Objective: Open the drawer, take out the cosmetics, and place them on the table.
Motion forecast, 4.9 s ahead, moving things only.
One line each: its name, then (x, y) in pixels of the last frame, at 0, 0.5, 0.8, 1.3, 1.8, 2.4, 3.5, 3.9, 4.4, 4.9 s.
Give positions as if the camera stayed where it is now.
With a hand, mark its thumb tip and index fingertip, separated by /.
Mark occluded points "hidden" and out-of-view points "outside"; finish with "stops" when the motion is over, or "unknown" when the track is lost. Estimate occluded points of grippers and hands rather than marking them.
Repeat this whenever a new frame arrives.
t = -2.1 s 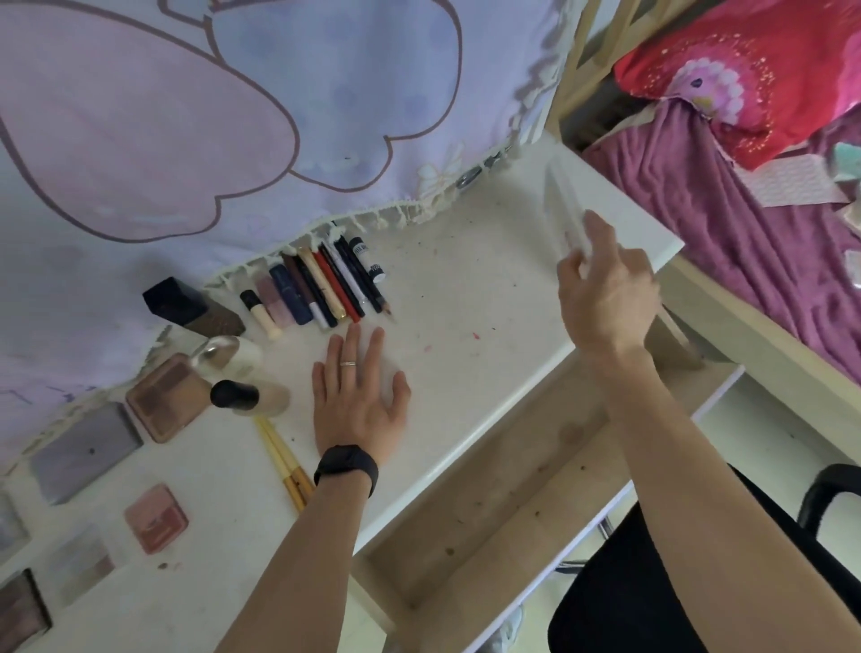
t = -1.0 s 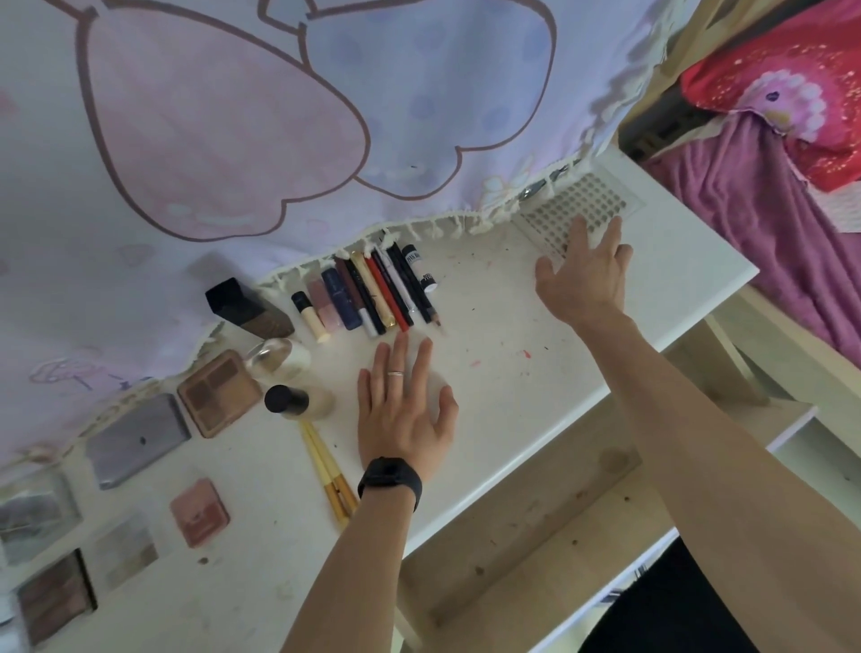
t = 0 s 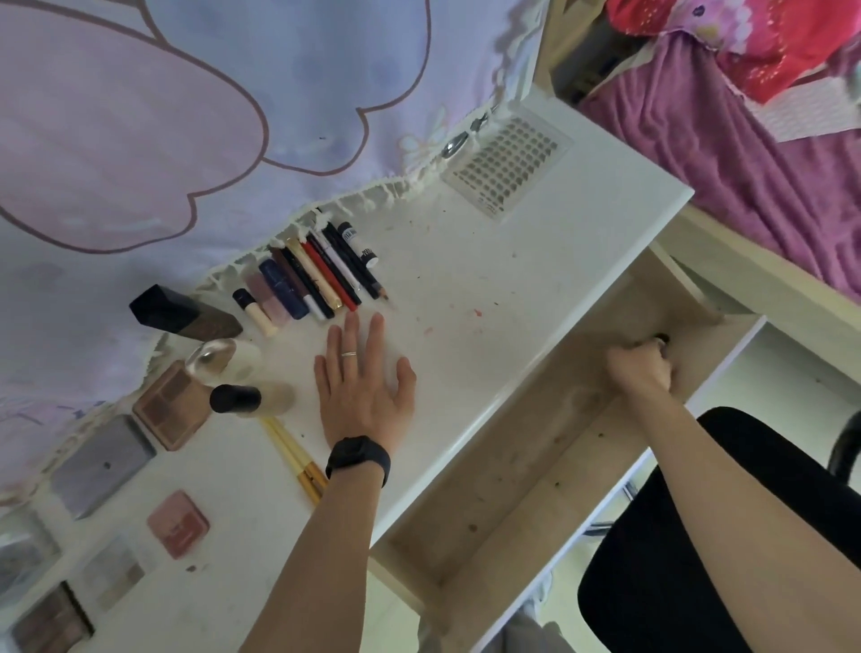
small white bottle with black cap: (657, 342) (610, 359) (550, 301) (376, 230) (361, 230) stops
wooden drawer with lilac front: (558, 464) (558, 464) (558, 464) (558, 464) (558, 464) (558, 464) (558, 464) (562, 460) (569, 460) (565, 448)
left hand: (398, 363)/(372, 318) (398, 365)/(373, 320) (400, 361)/(375, 316) (402, 365)/(376, 317) (401, 366)/(372, 319) (402, 367)/(373, 318) (417, 382)/(408, 341) (502, 418)/(495, 360) (506, 426)/(500, 360) (515, 421)/(505, 357)
right hand: (617, 358)/(657, 344) (600, 369)/(624, 354) (547, 319)/(566, 302) (388, 241)/(390, 232) (375, 278)/(355, 250) (367, 284)/(358, 257) (631, 441)/(640, 424) (646, 441)/(601, 452) (631, 455)/(598, 451) (610, 414)/(577, 429)

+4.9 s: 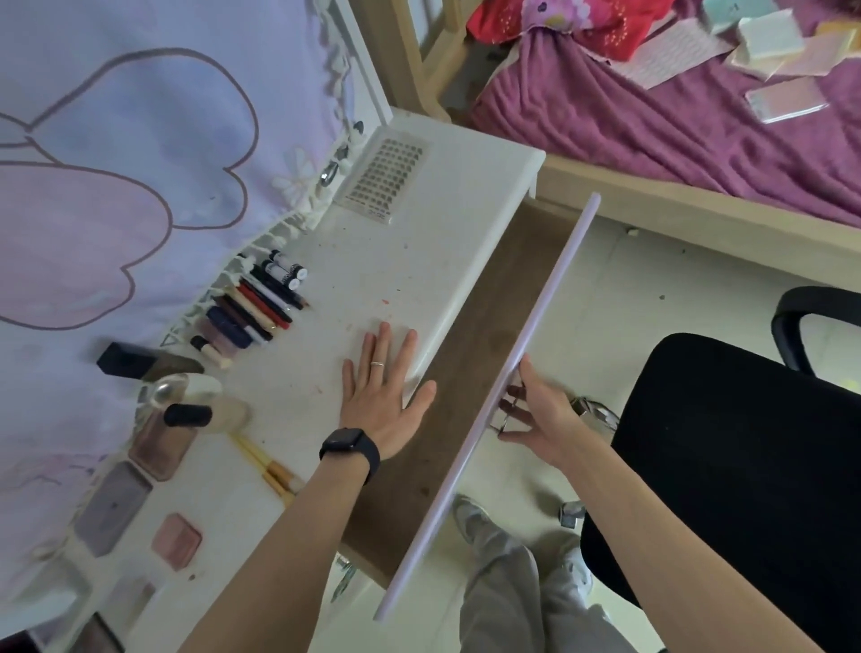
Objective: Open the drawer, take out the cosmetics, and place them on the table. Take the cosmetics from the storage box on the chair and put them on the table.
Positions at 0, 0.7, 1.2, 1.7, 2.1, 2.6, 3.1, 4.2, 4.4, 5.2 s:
wooden drawer with lilac front: (471, 390) (457, 333) (448, 323) (446, 376) (446, 376) (446, 376) hidden hidden hidden hidden
left hand: (429, 381)/(407, 329) (414, 409)/(406, 331) (414, 408)/(400, 335) (421, 403)/(408, 351) (544, 493)/(551, 445) unknown
right hand: (518, 356)/(500, 378) (450, 335)/(439, 353) (441, 349)/(463, 337) (485, 389)/(480, 387) (826, 618)/(796, 575) unknown

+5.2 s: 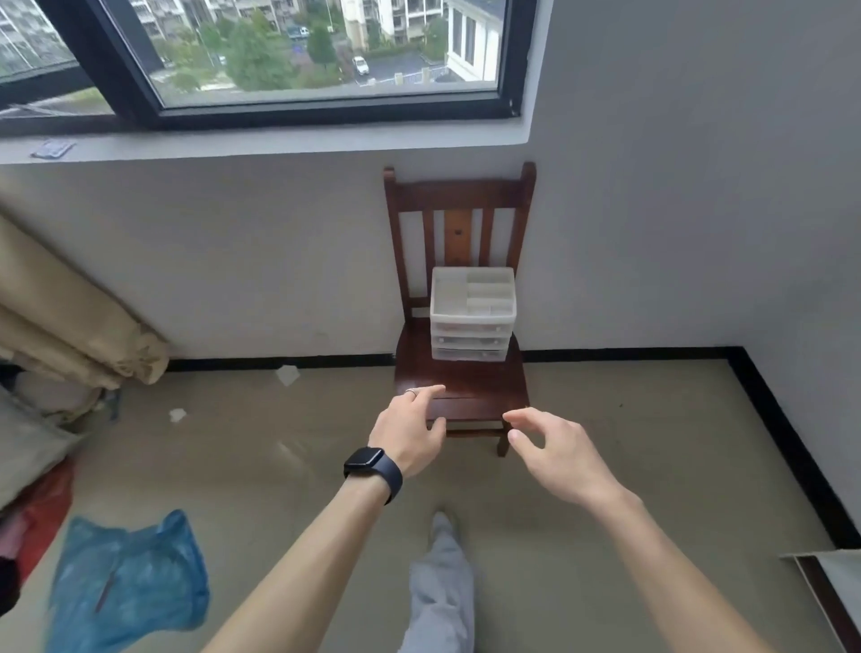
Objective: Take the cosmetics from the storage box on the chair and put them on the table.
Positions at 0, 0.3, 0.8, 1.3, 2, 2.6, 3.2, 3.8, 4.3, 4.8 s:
clear plastic organizer drawer: (472, 330) (472, 330) (472, 330) (472, 325) (476, 336) (476, 349) (477, 353) (475, 347) stops
left hand: (441, 416)/(441, 384) (448, 336)/(450, 315) (435, 310)/(435, 283) (438, 314)/(436, 297) (433, 320)/(433, 307) (433, 319)/(434, 302) (436, 321)/(435, 303) (429, 324)/(435, 301) (429, 336)/(435, 304) (449, 349)/(450, 337)
right hand: (514, 432)/(502, 419) (501, 340)/(492, 335) (481, 312)/(476, 319) (489, 306)/(471, 325) (477, 336)/(475, 344) (479, 363)/(475, 365) (479, 368)/(477, 372) (477, 368)/(477, 363) (476, 363)/(474, 363) (482, 358)/(482, 370)

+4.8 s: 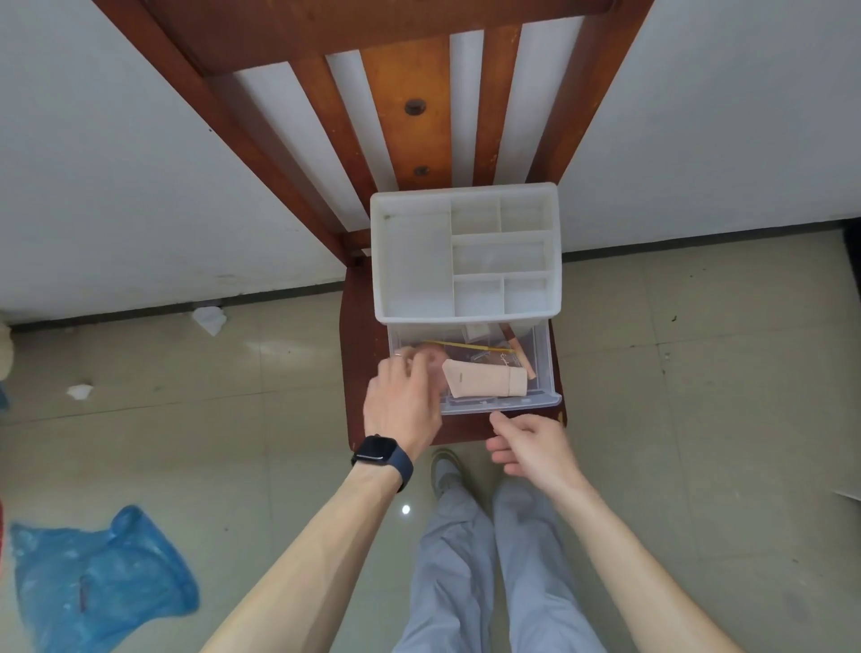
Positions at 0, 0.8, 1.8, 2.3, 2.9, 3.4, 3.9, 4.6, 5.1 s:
rounded pink compact: (430, 366) (438, 369) (422, 419) (386, 463) outside hidden hidden hidden hidden
pale peach cosmetic tube: (484, 380) (478, 384) (448, 399) (415, 433) outside hidden hidden hidden hidden
left hand: (426, 390)/(426, 358) (441, 382)/(418, 348) (446, 391)/(440, 380) (417, 416)/(416, 408) outside unknown
right hand: (491, 410)/(492, 428) (496, 386)/(502, 364) (468, 416)/(464, 404) (424, 441)/(427, 429) outside unknown

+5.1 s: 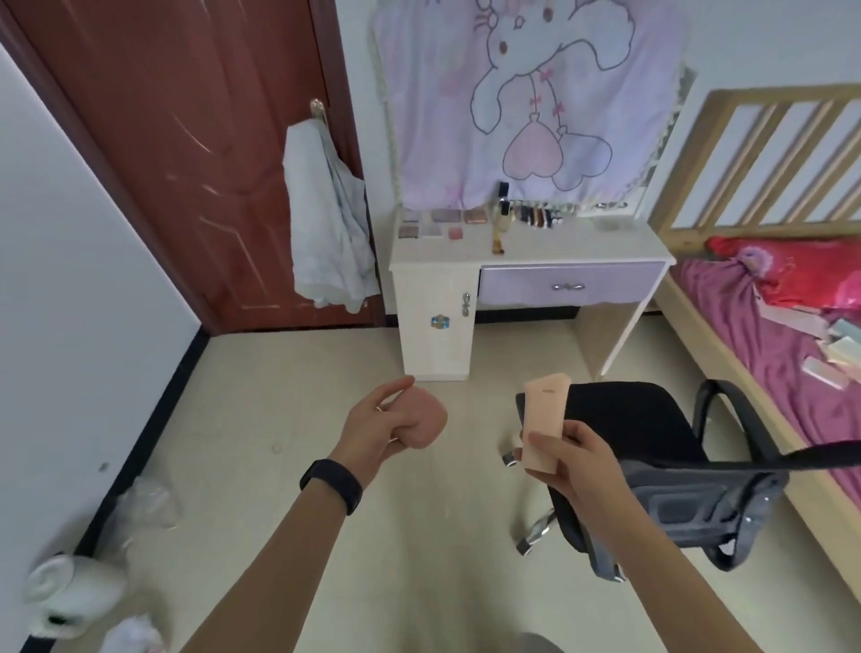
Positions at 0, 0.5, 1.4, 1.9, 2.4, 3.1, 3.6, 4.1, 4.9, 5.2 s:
rounded pink compact: (417, 417) (441, 261) (435, 203) (446, 213) (451, 216) (453, 214) (450, 214) (473, 216) stops
pale peach cosmetic tube: (543, 421) (523, 261) (486, 203) (508, 199) (505, 199) (505, 210) (498, 198) stops
left hand: (416, 420)/(416, 381) (441, 261)/(432, 256) (437, 206)/(434, 211) (446, 221)/(443, 224) (449, 224)/(445, 227) (452, 222)/(448, 225) (446, 222)/(445, 227) (426, 249)/(416, 233) (428, 254)/(418, 238) (425, 246)/(422, 241)
right hand: (530, 438)/(538, 429) (513, 282)/(518, 283) (485, 225)/(489, 227) (507, 221)/(510, 216) (503, 225)/(504, 216) (509, 233)/(516, 230) (449, 233)/(452, 238) (477, 227)/(485, 230) (476, 228)/(483, 229) (463, 235)/(460, 234)

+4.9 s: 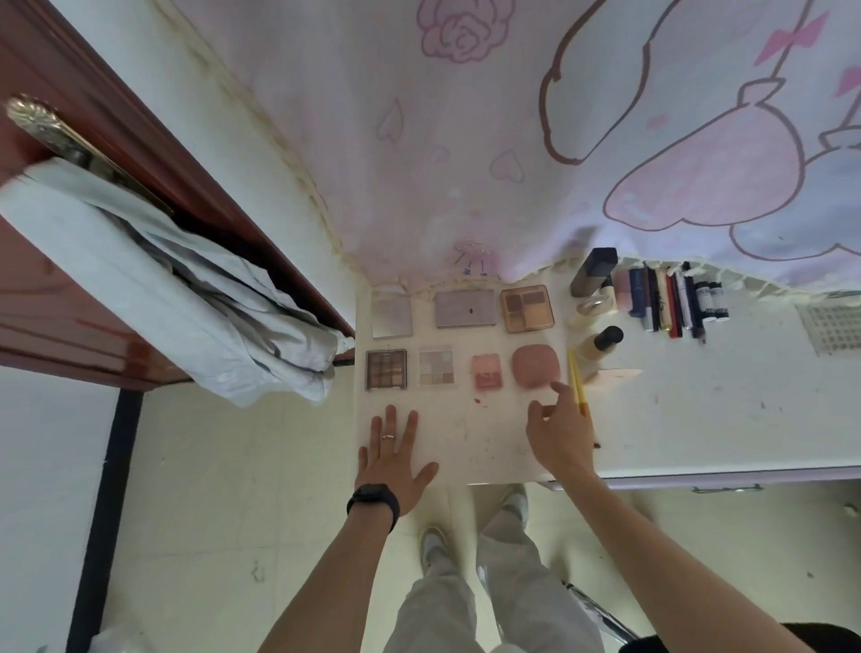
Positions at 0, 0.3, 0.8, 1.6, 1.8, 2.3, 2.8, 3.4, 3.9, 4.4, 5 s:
left hand: (432, 463)/(408, 410) (423, 456)/(417, 417) (606, 624)/(631, 585) unknown
right hand: (537, 401)/(552, 384) (512, 468)/(503, 451) outside unknown

